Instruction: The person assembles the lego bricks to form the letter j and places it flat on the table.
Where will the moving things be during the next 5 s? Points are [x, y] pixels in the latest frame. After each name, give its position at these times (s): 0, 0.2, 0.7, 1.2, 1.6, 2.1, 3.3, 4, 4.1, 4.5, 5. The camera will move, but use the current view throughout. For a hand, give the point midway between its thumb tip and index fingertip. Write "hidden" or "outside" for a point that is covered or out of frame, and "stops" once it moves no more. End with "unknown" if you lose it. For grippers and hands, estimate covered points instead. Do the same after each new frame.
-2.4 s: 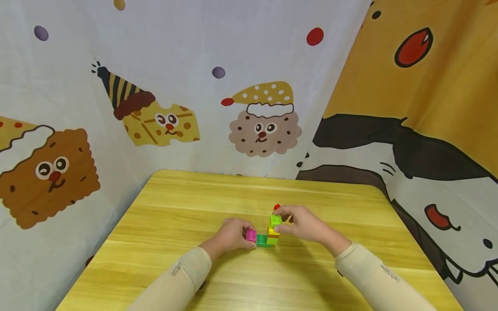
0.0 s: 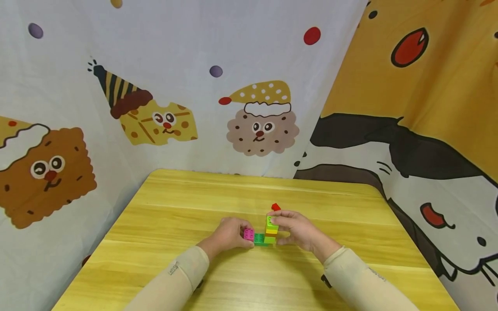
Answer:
multicolored J-shaped lego assembly: [265, 239] [265, 239] [265, 239] [265, 239] [264, 239] [264, 237] [269, 250] stops
lime green lego brick: [272, 222] [272, 222] [273, 223] [272, 225] [272, 223] [272, 212] [270, 225] stops
left hand: [255, 242] [254, 242] [255, 242] [255, 242] [255, 240] [253, 241] [258, 258] [259, 261] [259, 261] [259, 261] [257, 257]
right hand: [271, 219] [270, 219] [272, 225] [271, 230] [271, 228] [271, 219] [269, 233] [270, 233] [270, 232] [271, 229] [280, 210]

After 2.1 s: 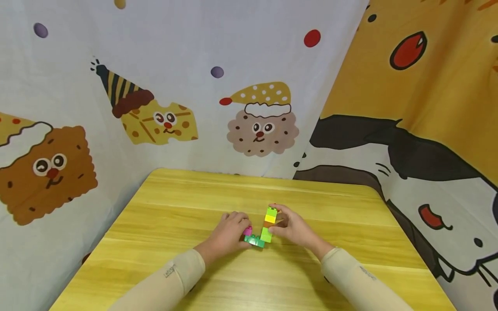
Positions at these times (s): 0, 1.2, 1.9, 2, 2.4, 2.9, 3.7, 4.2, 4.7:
multicolored J-shaped lego assembly: [263, 237] [268, 249] stops
lime green lego brick: [272, 212] [270, 225] stops
left hand: [252, 241] [257, 258] stops
right hand: [270, 219] [268, 232] [269, 232] [269, 232] [270, 229] [279, 210] [276, 209] [275, 208] [275, 213]

